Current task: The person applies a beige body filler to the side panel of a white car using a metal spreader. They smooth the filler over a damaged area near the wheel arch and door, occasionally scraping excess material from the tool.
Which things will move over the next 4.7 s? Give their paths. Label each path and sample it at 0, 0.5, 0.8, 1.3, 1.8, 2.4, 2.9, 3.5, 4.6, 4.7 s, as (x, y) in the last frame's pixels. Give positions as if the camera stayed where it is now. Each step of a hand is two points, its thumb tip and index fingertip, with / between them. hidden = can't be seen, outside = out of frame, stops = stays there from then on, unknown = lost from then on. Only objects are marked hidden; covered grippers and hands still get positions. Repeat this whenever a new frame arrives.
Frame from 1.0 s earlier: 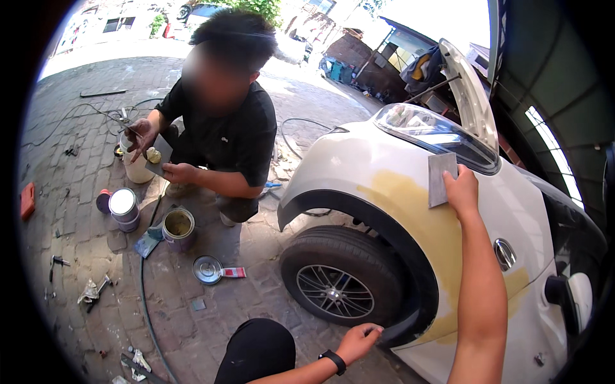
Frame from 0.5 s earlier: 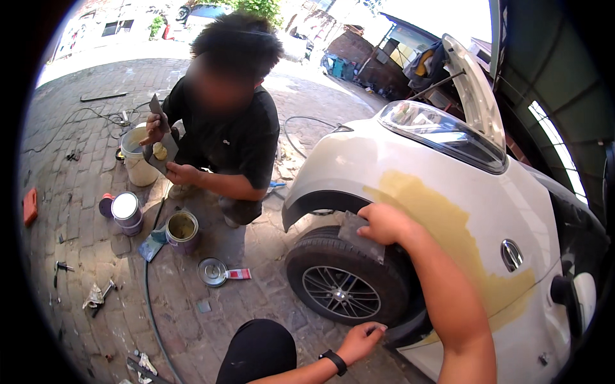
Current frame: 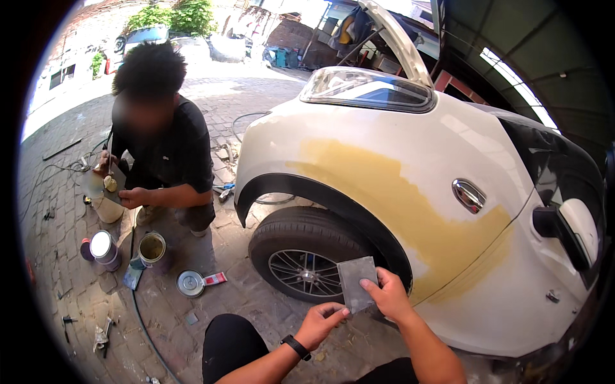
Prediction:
flat metal spreader: (357, 283) (359, 334) (361, 326) (360, 327) (380, 327) (425, 279) (420, 283) (420, 288) (410, 309) (409, 309)
left hand: (345, 312)/(348, 312) (340, 319)/(338, 323) (340, 304)/(343, 307) (353, 322)/(353, 322) (358, 319)/(358, 323) (359, 319)/(361, 323) (357, 319)/(359, 323) stops
right hand: (359, 283)/(359, 279) (361, 333)/(357, 330) (367, 328)/(364, 325) (365, 327)/(359, 324) (380, 329)/(379, 322) (429, 285)/(432, 281) (425, 288)/(429, 287) (426, 293)/(429, 291) (414, 312)/(418, 310) (414, 312)/(418, 311)

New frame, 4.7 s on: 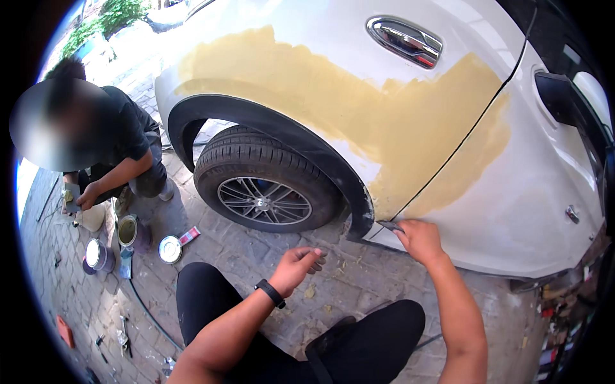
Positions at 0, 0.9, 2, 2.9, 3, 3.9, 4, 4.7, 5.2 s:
flat metal spreader: (390, 227) (392, 220) (391, 219) (391, 224) (391, 219) (353, 250) (341, 255) (340, 242) (342, 237)
left hand: (318, 251)/(324, 255) (318, 251)/(325, 255) (318, 252)/(324, 256) (319, 252)/(325, 257) (319, 252)/(325, 257) (322, 251)/(327, 252) (324, 257)/(325, 256) (279, 232)/(294, 236) (283, 240)/(294, 244)
right hand: (397, 231)/(402, 228) (397, 227)/(402, 223) (397, 227)/(401, 222) (397, 229)/(401, 225) (397, 228)/(401, 224) (354, 249)/(351, 243) (342, 256)/(339, 248) (344, 246)/(348, 238) (350, 238)/(349, 235)

